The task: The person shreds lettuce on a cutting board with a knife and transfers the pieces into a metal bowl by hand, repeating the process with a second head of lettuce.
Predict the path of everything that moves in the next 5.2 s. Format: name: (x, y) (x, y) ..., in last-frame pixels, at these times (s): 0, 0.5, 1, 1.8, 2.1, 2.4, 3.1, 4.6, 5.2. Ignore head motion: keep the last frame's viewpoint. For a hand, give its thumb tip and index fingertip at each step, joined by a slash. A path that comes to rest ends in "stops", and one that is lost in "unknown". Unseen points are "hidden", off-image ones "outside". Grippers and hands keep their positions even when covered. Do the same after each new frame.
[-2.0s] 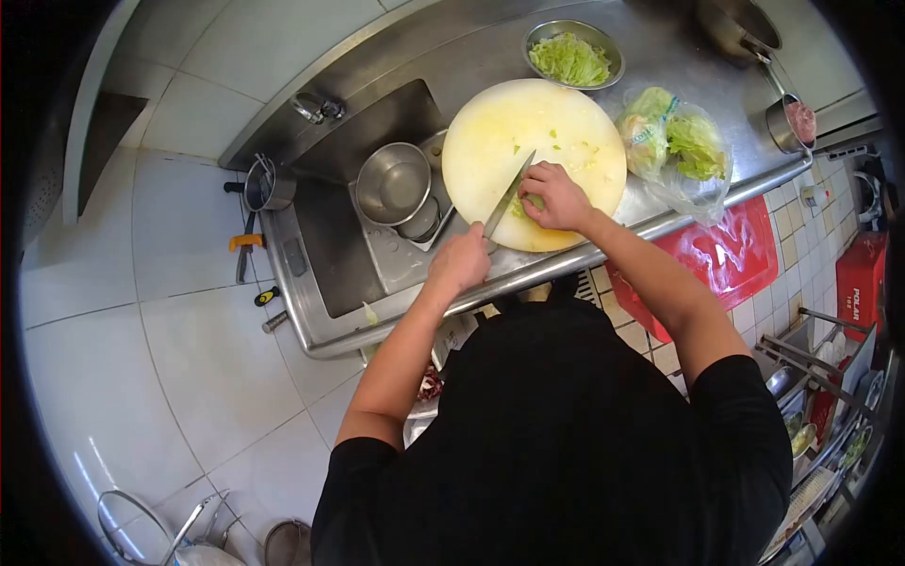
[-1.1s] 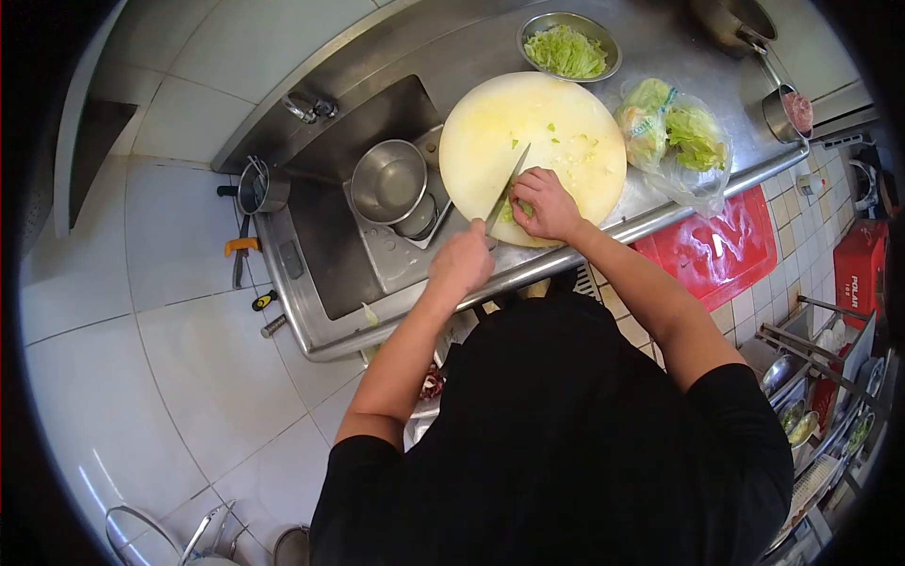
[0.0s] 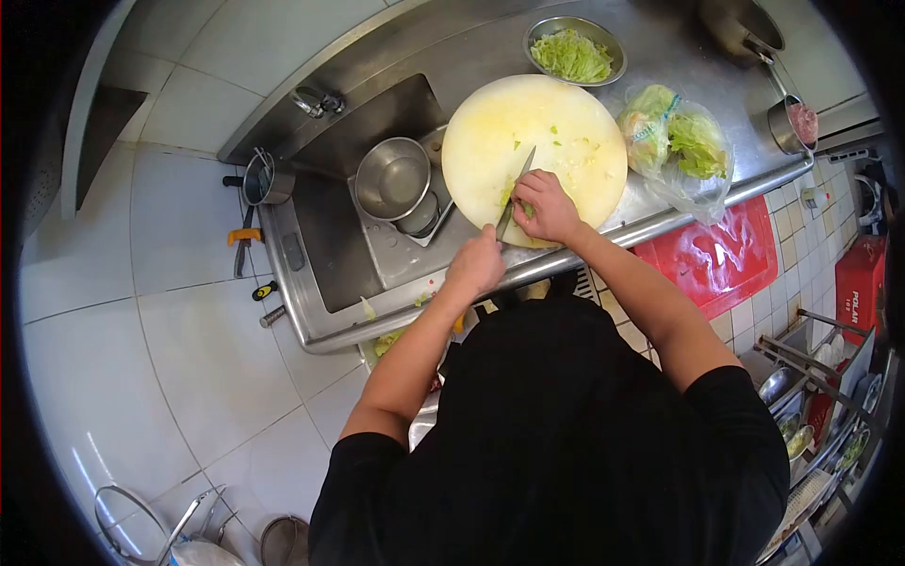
orange-handled chef's knife: (505, 218) (503, 208) (505, 212) (507, 213) (511, 210) (507, 206) (506, 212) (523, 213) (517, 219)
left hand: (495, 245)/(488, 241) (497, 232)/(487, 229) (495, 243)/(487, 236) (500, 239)/(491, 235) (508, 239)/(499, 232) (501, 234)/(490, 229) (497, 245)/(490, 236) (517, 244)/(506, 238) (507, 250)/(500, 242)
right hand: (520, 205)/(519, 199) (530, 204)/(526, 195) (528, 205)/(523, 199) (531, 202)/(528, 196) (532, 203)/(529, 197) (536, 199)/(532, 191) (535, 200)/(532, 190) (543, 199)/(543, 191) (548, 205)/(546, 195)

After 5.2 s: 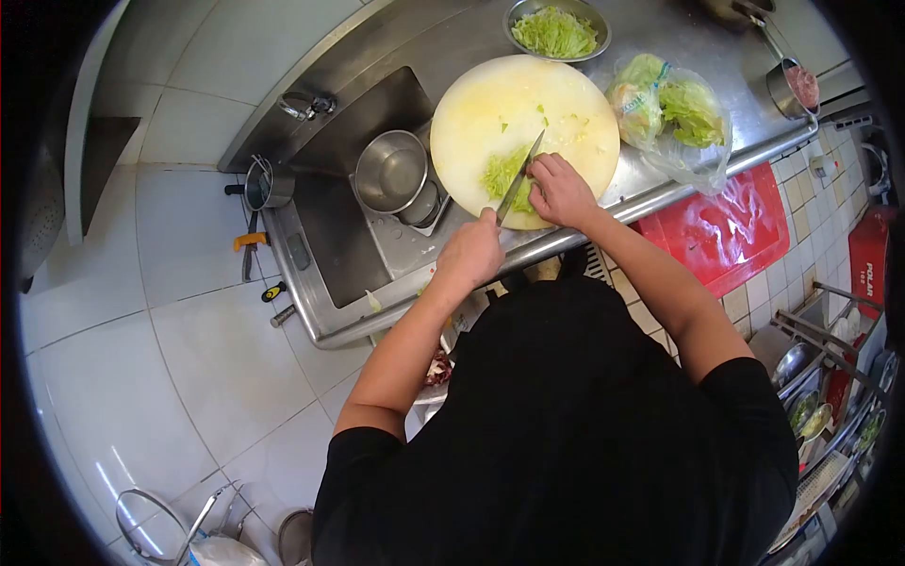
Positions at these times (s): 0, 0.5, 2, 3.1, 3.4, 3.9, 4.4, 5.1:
orange-handled chef's knife: (506, 202) (516, 196) (514, 214) (523, 200) (523, 199) (522, 206) (523, 212) (528, 217)
left hand: (498, 234)/(492, 227) (507, 229)/(500, 220) (506, 242)/(499, 233) (511, 234)/(504, 226) (514, 235)/(503, 229) (513, 239)/(505, 232) (510, 249)/(504, 239) (517, 249)/(507, 245)
right hand: (538, 186)/(535, 175) (539, 186)/(536, 174) (543, 189)/(543, 180) (544, 194)/(544, 187) (545, 196)/(546, 188) (545, 200)/(544, 189) (551, 200)/(549, 190) (554, 206)/(554, 198)

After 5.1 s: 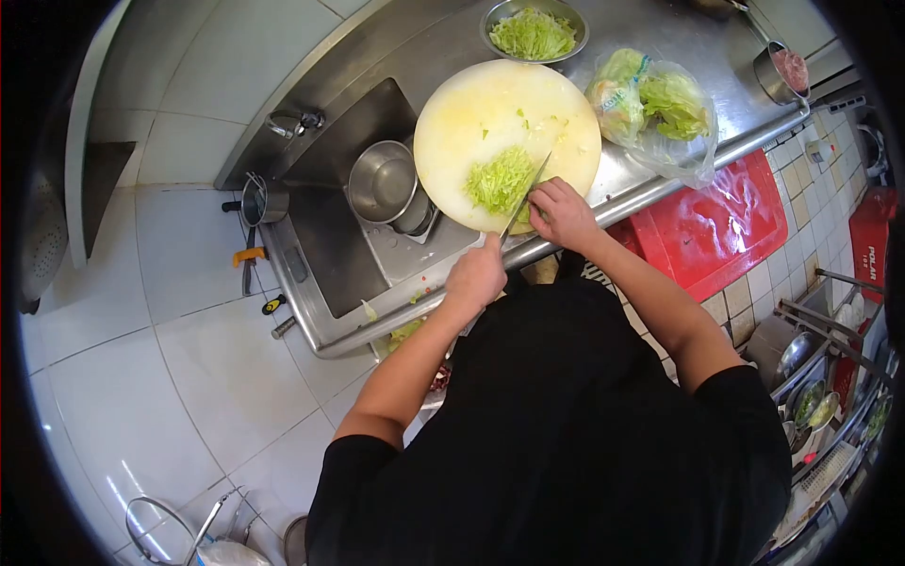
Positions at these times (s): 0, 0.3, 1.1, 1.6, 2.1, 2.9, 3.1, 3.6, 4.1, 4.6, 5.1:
orange-handled chef's knife: (511, 222) (516, 223) (526, 215) (524, 205) (526, 212) (536, 217) (523, 197) (437, 195) (498, 215) (504, 145) (517, 50)
bunch of shredded lettuce: (503, 184) (506, 185) (509, 186) (507, 184) (509, 186) (510, 183) (507, 183) (493, 180) (515, 164) (519, 86) (530, 10)
left hand: (501, 254)/(491, 251) (499, 262)/(496, 253) (515, 244)/(506, 238) (510, 234)/(504, 227) (511, 244)/(503, 235) (527, 251)/(515, 246) (508, 227)/(497, 223) (433, 235)/(429, 226) (491, 235)/(490, 228) (507, 166)/(504, 166) (521, 68)/(524, 64)
right hand: (537, 210)/(535, 201) (539, 211)/(540, 202) (553, 216)/(549, 204) (546, 221)/(547, 205) (547, 221)/(545, 208) (563, 223)/(555, 213) (568, 209)/(563, 196) (497, 182)/(548, 156) (510, 161)/(521, 149) (513, 81)/(518, 69) (527, 6)/outside

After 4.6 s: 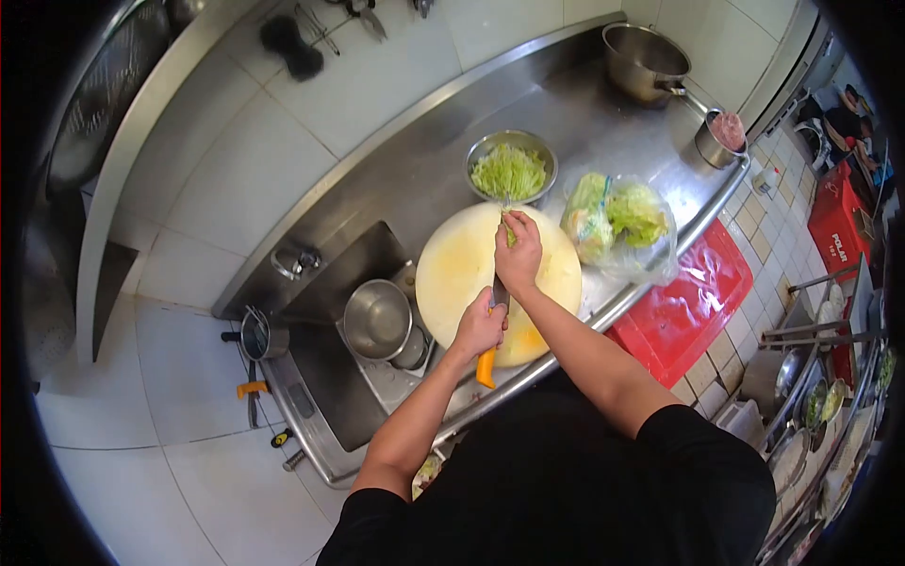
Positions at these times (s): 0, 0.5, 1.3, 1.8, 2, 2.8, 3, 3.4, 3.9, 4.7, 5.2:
orange-handled chef's knife: (501, 287) (501, 194) (468, 233) (434, 336) (426, 369) (520, 356) (521, 345) (514, 256) (476, 256) (453, 325) (453, 320)
bunch of shredded lettuce: (509, 232) (507, 152) (510, 171) stops
left hand: (506, 306)/(503, 306) (507, 212)/(508, 207) (469, 237)/(475, 238) (429, 348)/(438, 354) (426, 380)/(435, 380) (526, 364)/(530, 368) (527, 352)/(531, 358) (520, 259)/(522, 266) (478, 274)/(484, 274) (459, 344)/(446, 341) (458, 338)/(446, 334)
right hand: (503, 228)/(506, 215) (505, 147)/(507, 139) (497, 192)/(496, 190) (523, 254)/(519, 241) (527, 288)/(531, 256) (511, 297)/(530, 276) (521, 283)/(533, 265) (507, 185)/(513, 175) (493, 140)/(496, 130) (614, 246)/(618, 227) (582, 248)/(599, 204)

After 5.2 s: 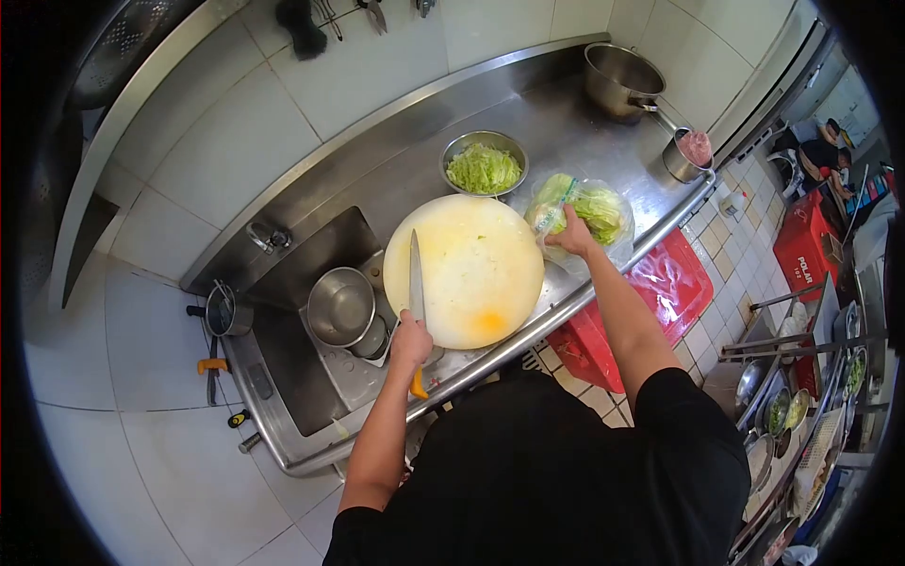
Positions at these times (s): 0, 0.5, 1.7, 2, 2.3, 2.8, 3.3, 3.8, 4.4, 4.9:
orange-handled chef's knife: (417, 304) (416, 304) (434, 301) (442, 305) (441, 298) (443, 286) (445, 296) (450, 306) (361, 403) (330, 442)
head of lettuce: (553, 225) (603, 218) (461, 270) (459, 270) (454, 272) (456, 270) (459, 266) (462, 269) (463, 292) (463, 292)
left hand: (420, 321)/(410, 318) (423, 323)/(411, 321) (437, 338)/(433, 326) (438, 347)/(435, 337) (442, 330)/(438, 325) (446, 318)/(440, 308) (447, 323)/(443, 317) (454, 341)/(446, 328) (370, 420)/(369, 407) (343, 453)/(340, 445)
right hand: (546, 243)/(564, 204) (600, 237)/(625, 205) (469, 257)/(473, 238) (463, 256)/(464, 244) (456, 258)/(456, 248) (458, 253)/(460, 243) (461, 249)/(463, 240) (471, 254)/(474, 242) (452, 294)/(413, 269) (435, 284)/(428, 276)

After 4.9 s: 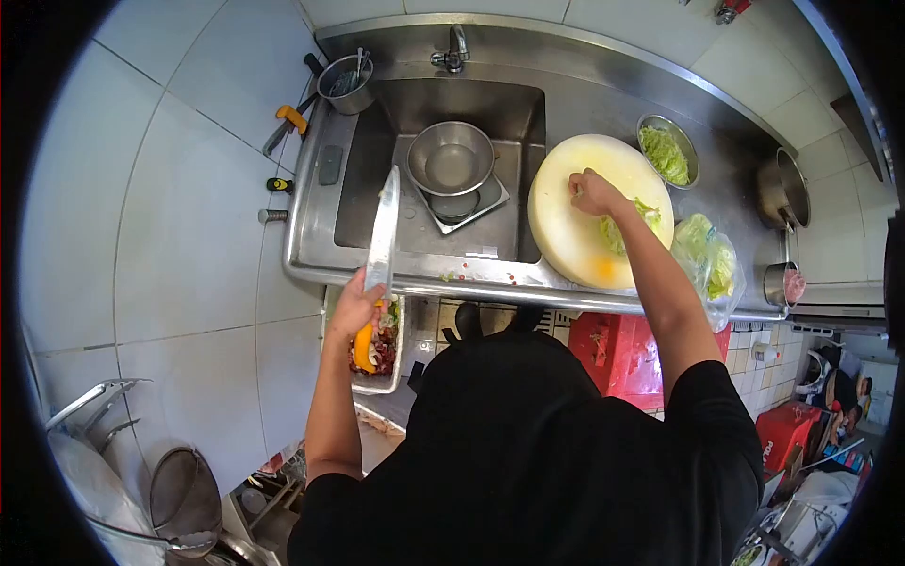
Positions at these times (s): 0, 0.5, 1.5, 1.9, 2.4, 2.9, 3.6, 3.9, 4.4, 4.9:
orange-handled chef's knife: (379, 265) (376, 219) (577, 217) (604, 232) (594, 237) (604, 234) (593, 247) (543, 267) (605, 242) (594, 215)
head of lettuce: (629, 226) (629, 226) (633, 231) (634, 234) (633, 227) (638, 221) (642, 223) (645, 227) (645, 256) (636, 245)
left hand: (386, 284)/(386, 274) (373, 238)/(379, 234) (564, 236)/(557, 227) (596, 245)/(584, 239) (589, 246)/(575, 244) (600, 241)/(590, 237) (582, 261)/(573, 254) (526, 277)/(519, 270) (592, 255)/(581, 248) (581, 225)/(573, 220)
right hand: (578, 202)/(576, 191) (443, 301)/(434, 284) (635, 233)/(643, 216) (636, 236)/(639, 214) (635, 230)/(641, 211) (632, 233)/(640, 216) (633, 242)/(646, 226) (637, 249)/(653, 237) (637, 280)/(656, 264) (622, 274)/(641, 262)

